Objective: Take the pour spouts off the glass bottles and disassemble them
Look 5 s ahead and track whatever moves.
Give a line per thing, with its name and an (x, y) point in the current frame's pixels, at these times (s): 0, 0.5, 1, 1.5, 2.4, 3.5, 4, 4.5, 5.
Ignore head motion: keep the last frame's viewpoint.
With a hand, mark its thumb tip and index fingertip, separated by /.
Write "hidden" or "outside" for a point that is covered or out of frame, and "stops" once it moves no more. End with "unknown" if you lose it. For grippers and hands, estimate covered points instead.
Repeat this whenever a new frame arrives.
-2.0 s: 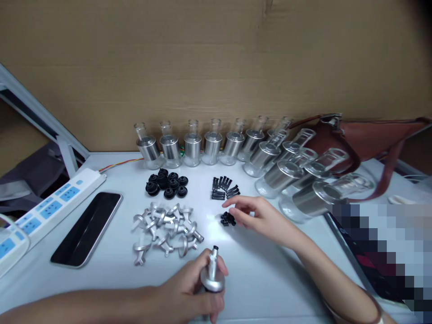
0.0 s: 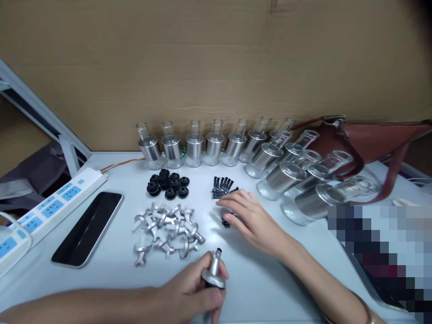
silver pour spout: (214, 277) (213, 276) (221, 299) (222, 298) (221, 297) (221, 299) (221, 298) (221, 297) (220, 293)
black rubber stopper: (210, 288) (215, 289) (204, 299) stops
small black cap: (219, 250) (225, 223) (230, 200) (230, 201) (218, 205) (229, 207) (234, 211) (239, 211) (231, 211)
left hand: (224, 294)/(223, 285) (214, 292)/(223, 288) outside/(229, 298) outside/(233, 297) outside/(235, 298) outside/(235, 300) outside/(234, 298) outside/(233, 294) outside/(231, 291)
right hand: (223, 212)/(217, 205) (219, 248)/(223, 265) (238, 201)/(232, 206) (242, 204)/(232, 203) (233, 218)/(226, 218) (237, 207)/(228, 209) (240, 206)/(231, 211) stops

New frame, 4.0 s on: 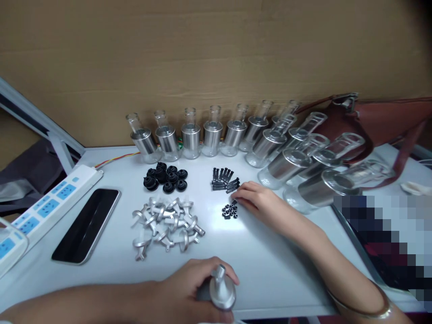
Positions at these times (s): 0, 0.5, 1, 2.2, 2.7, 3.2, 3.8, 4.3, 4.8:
small black cap: (234, 202) (239, 202) (231, 203) (233, 205) (227, 218) (230, 226) (209, 248) (222, 231) (242, 207)
left hand: outside/(235, 290) outside/(233, 286) (235, 318)/(231, 283) (234, 319)/(231, 286) stops
right hand: (240, 197)/(231, 203) (243, 195)/(234, 203) (240, 196)/(233, 202) (240, 200)/(231, 204) (251, 221)/(229, 220) (243, 226)/(243, 238) (218, 252)/(213, 257) (223, 234)/(220, 238) (248, 206)/(240, 213)

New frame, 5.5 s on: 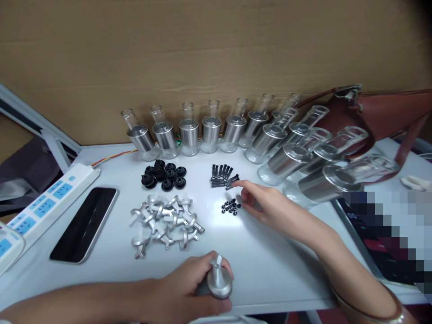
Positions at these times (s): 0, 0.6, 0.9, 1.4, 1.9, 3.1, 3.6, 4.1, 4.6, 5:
silver pour spout: (219, 280) (220, 276) (215, 241) (216, 238) (219, 244) (220, 235) (235, 227) (221, 216) (216, 214) (209, 213)
black rubber stopper: (204, 287) (213, 282) (206, 244) (209, 238) (210, 242) (212, 235) (184, 210) (162, 170) (161, 174) (162, 174)
left hand: (232, 313)/(225, 293) (239, 312)/(229, 290) (222, 257)/(198, 245) (208, 238)/(203, 239) (208, 240)/(194, 254) (209, 236)/(199, 231) (182, 207)/(174, 218) (159, 168)/(163, 168) (164, 169)/(167, 168) (165, 172)/(171, 173)
right hand: (246, 202)/(233, 190) (223, 277)/(227, 268) (221, 239)/(221, 238) (217, 235)/(231, 253) (227, 245)/(220, 238) (219, 238)/(221, 252) (249, 225)/(231, 220) (235, 216)/(226, 218) (233, 214)/(222, 215) (225, 221)/(221, 231)

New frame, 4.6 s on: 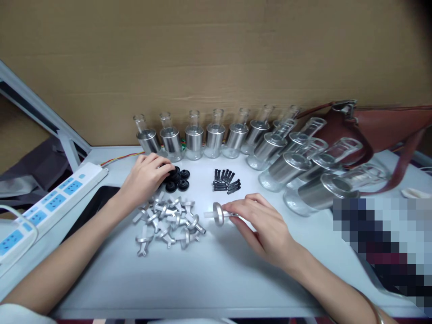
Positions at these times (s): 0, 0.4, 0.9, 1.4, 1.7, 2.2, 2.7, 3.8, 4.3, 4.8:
silver pour spout: (218, 214) (211, 214) (203, 216) (203, 215) (202, 215) hidden hidden hidden hidden hidden
pile of silver pour spouts: (169, 223) (169, 223) (169, 223) (169, 223) (169, 223) (175, 223) (178, 227) (173, 228) stops
left hand: (169, 171)/(172, 170) (170, 173)/(175, 175) (168, 172)/(176, 172) (167, 173)/(178, 175) (159, 165)/(169, 158) (151, 249)/(173, 189) (170, 257)/(179, 194) (143, 244)/(167, 196) unknown
right hand: (234, 215)/(224, 215) (227, 221)/(222, 231) (213, 242)/(200, 230) (214, 241)/(201, 227) (215, 240)/(203, 224) (213, 244)/(198, 222) (213, 248)/(196, 227) (213, 244)/(199, 227) (214, 242)/(201, 213) (214, 245)/(199, 222)

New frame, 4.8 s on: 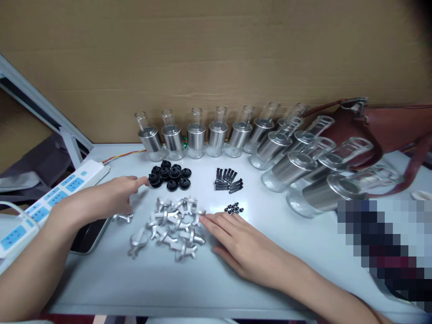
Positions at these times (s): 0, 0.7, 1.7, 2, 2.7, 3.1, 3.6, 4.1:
pile of silver pour spouts: (173, 227) (170, 226) (173, 229) (172, 228) (168, 222) (166, 218) stops
silver pour spout: hidden hidden hidden hidden hidden (189, 238) (196, 234) (206, 231)
left hand: (127, 207)/(148, 188) (144, 209)/(165, 199) (160, 280)/(164, 206) (171, 261)/(176, 202) (171, 241)/(172, 200) (174, 314)/(182, 299) (229, 310)/(182, 304) (229, 284)/(194, 297)
right hand: (215, 245)/(200, 221) (216, 247)/(198, 227) (180, 291)/(197, 202) (169, 269)/(181, 197) (164, 261)/(172, 196) (200, 237)/(189, 201) (202, 231)/(196, 229) (208, 228)/(199, 219)

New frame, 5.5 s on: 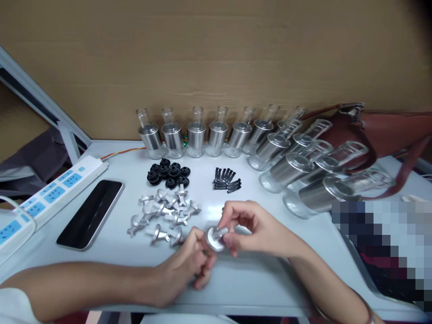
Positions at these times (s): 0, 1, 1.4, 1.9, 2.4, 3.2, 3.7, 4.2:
silver pour spout: (216, 238) (213, 246) (214, 248) stops
small black cap: hidden (238, 208) (238, 209) (236, 209) (236, 209) (238, 208) (240, 206) (223, 226)
left hand: (201, 247)/(207, 255) (212, 261)/(211, 250) (215, 263)/(212, 252) (216, 262)/(213, 251) (216, 264)/(215, 251) (215, 263)/(214, 251) (217, 265)/(214, 254) (214, 262)/(211, 254)
right hand: (218, 245)/(222, 236) (239, 200)/(238, 206) (245, 209)/(239, 212) (241, 210)/(238, 213) (243, 209)/(232, 211) (242, 209)/(232, 211) (242, 208)/(242, 209) (226, 230)/(231, 229)

